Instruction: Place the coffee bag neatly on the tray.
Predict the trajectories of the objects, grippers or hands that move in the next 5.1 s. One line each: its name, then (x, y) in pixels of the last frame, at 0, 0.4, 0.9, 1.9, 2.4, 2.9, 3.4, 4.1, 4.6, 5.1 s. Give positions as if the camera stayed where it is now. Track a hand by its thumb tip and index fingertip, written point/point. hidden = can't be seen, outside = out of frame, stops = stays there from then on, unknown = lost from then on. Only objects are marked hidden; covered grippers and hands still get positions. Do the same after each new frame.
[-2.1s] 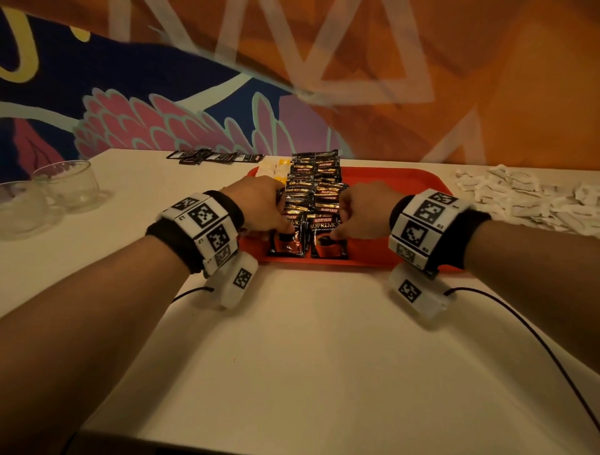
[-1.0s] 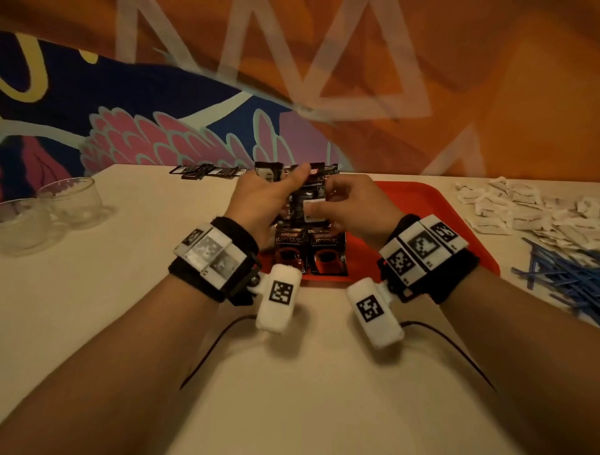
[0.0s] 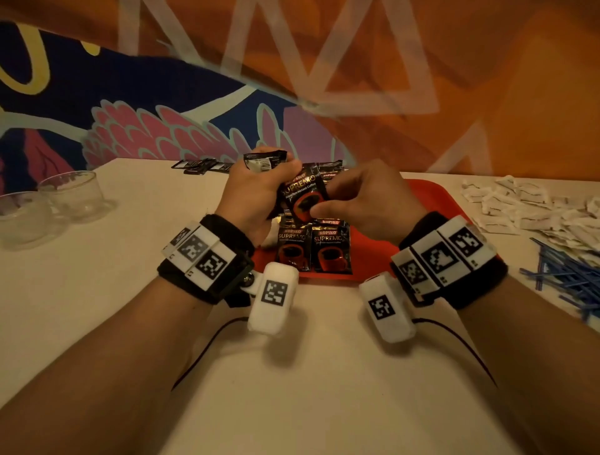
black coffee sachet: (304, 195) (290, 229) (292, 242) (291, 248) stops
black coffee sachet: (264, 163) (239, 183) (235, 189) (293, 176) (305, 201) (329, 250) stops
left hand: (298, 165)/(292, 158) (255, 158)/(256, 164) (245, 173)/(248, 173) (276, 194)/(277, 167) (301, 185)/(299, 182) (292, 235)/(274, 229) (299, 243)/(282, 232) (282, 223)/(278, 220) (278, 217)/(283, 207) (274, 212)/(282, 202)
right hand: (310, 207)/(318, 207) (303, 241)/(310, 235) (296, 259)/(309, 257) (307, 180)/(313, 175) (309, 188)/(317, 187) (334, 237)/(345, 238) (323, 254)/(344, 253) (355, 237)/(352, 244) (356, 213)/(355, 216) (351, 206)/(350, 212)

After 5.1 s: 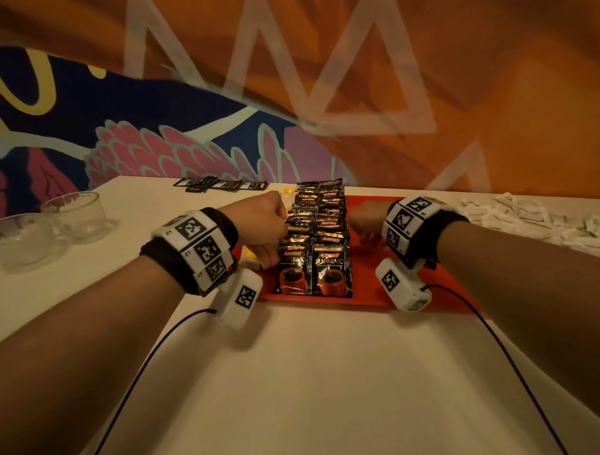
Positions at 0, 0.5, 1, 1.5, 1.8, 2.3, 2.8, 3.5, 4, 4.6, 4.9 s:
bunch of black coffee sachets: (220, 185) (220, 185) (253, 184) (236, 203) (198, 242) (180, 249) (180, 249) (132, 286) (133, 300) (154, 326) (161, 317)
left hand: (276, 235)/(284, 225) (222, 192)/(218, 181) (255, 191)/(244, 182) (231, 216)/(234, 202) (196, 263)/(206, 241) (166, 209)/(177, 199) (174, 216)/(170, 213) (139, 279)/(151, 268) (132, 316)/(136, 294) (177, 357)/(179, 315) (179, 320)/(176, 307)
right hand: (352, 227)/(351, 233) (352, 249)/(361, 230) (356, 254)/(360, 230) (354, 249)/(360, 225) (349, 246)/(364, 230) (297, 204)/(296, 198) (219, 242)/(210, 243) (182, 292)/(183, 285) (171, 311)/(178, 288) (182, 305)/(175, 297) (192, 299)/(175, 290)

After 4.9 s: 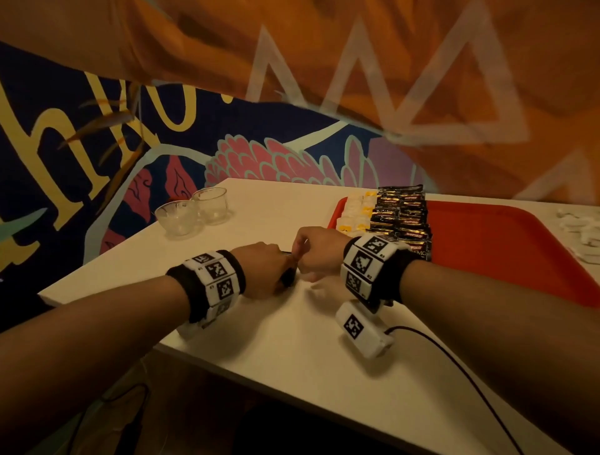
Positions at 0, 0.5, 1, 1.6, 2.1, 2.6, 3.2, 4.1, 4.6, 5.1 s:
bunch of black coffee sachets: (288, 272) (292, 243) (384, 198) (383, 191) (409, 210) (404, 239) (386, 202) (348, 203) (348, 204) (353, 208)
left hand: (290, 282)/(286, 274) (283, 232)/(287, 233) (369, 189)/(374, 190) (388, 191)/(398, 180) (428, 232)/(438, 213) (407, 221)/(422, 215) (400, 192)/(399, 187) (355, 189)/(356, 178) (355, 187)/(360, 183) (355, 198)/(365, 186)
right hand: (304, 265)/(293, 257) (322, 248)/(317, 229) (370, 213)/(371, 199) (386, 219)/(393, 177) (393, 265)/(374, 209) (389, 272)/(369, 210) (391, 223)/(394, 213) (427, 262)/(436, 262) (421, 269)/(436, 259) (417, 274)/(435, 250)

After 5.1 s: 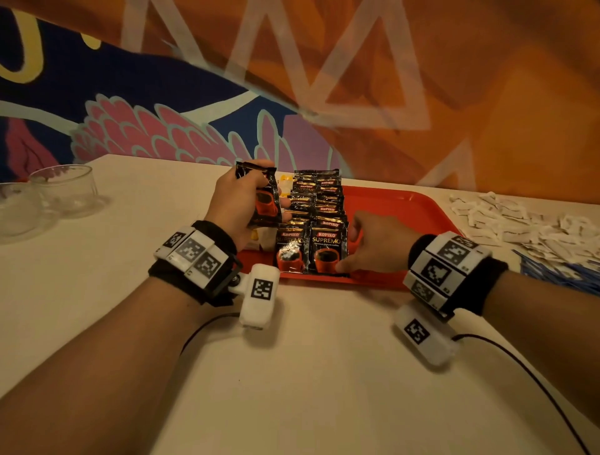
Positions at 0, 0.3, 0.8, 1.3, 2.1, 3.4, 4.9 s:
bunch of black coffee sachets: (260, 194) (260, 195) (258, 193) (268, 184) (255, 174) (258, 187) (257, 186)
black coffee sachet: hidden hidden hidden (283, 183) (281, 208) (291, 247) (287, 252)
left hand: (262, 181)/(275, 167) (263, 183)/(274, 168) (258, 180)/(272, 166) (285, 175)/(284, 174) (281, 166)/(277, 166) (260, 171)/(268, 169) (257, 151)/(271, 164)
right hand: (333, 269)/(351, 240) (317, 263)/(308, 244) (303, 254)/(294, 238) (296, 202)/(307, 203) (290, 216)/(298, 224) (303, 232)/(321, 244) (331, 256)/(348, 252)

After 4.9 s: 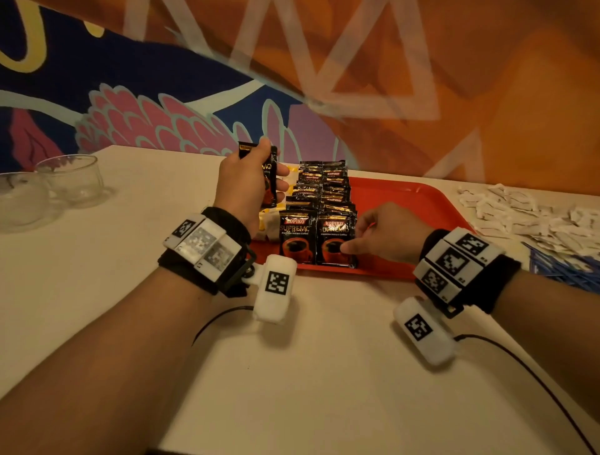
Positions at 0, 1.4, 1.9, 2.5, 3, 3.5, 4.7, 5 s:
black coffee sachet: hidden (321, 155) (323, 190) (317, 239) (318, 239) (312, 238) stops
left hand: (265, 140)/(279, 153) (312, 144)/(315, 147) (315, 157)/(315, 158) (293, 156)/(289, 168) (311, 197)/(277, 208) (317, 243)/(289, 232) (285, 214)/(285, 216) (280, 203)/(281, 187)
right hand: (338, 247)/(355, 243) (305, 183)/(326, 166) (325, 212)/(325, 205) (326, 259)/(336, 252) (346, 237)/(371, 241) (342, 251)/(365, 250) (357, 228)/(359, 237) (356, 226)/(359, 224)

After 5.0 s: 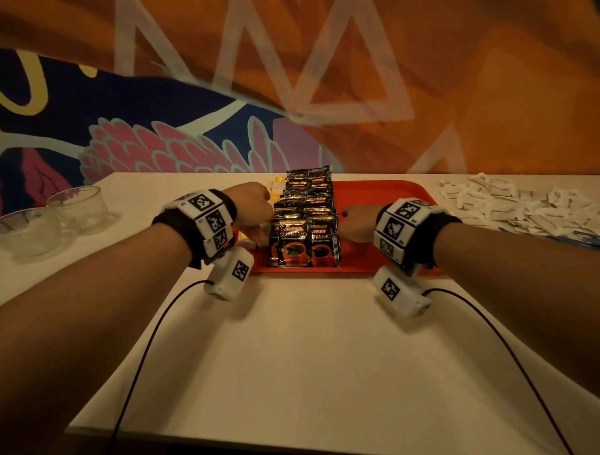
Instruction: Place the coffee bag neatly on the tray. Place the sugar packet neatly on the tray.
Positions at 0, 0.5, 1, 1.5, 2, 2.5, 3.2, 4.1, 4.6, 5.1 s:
white sugar packet: hidden hidden hidden hidden hidden hidden (356, 139) (369, 140) (377, 132) (381, 130)
bunch of white sugar packets: hidden hidden hidden hidden hidden hidden (349, 145) (339, 165) (340, 129) (336, 122)
left hand: (265, 214)/(267, 198) (256, 212)/(263, 193) (264, 200)/(271, 179) (390, 256)/(396, 259) (406, 271)/(405, 281) (402, 275)/(394, 285) (354, 100)/(381, 117) (353, 105)/(352, 135) (374, 125)/(369, 131) (368, 117)/(372, 119)

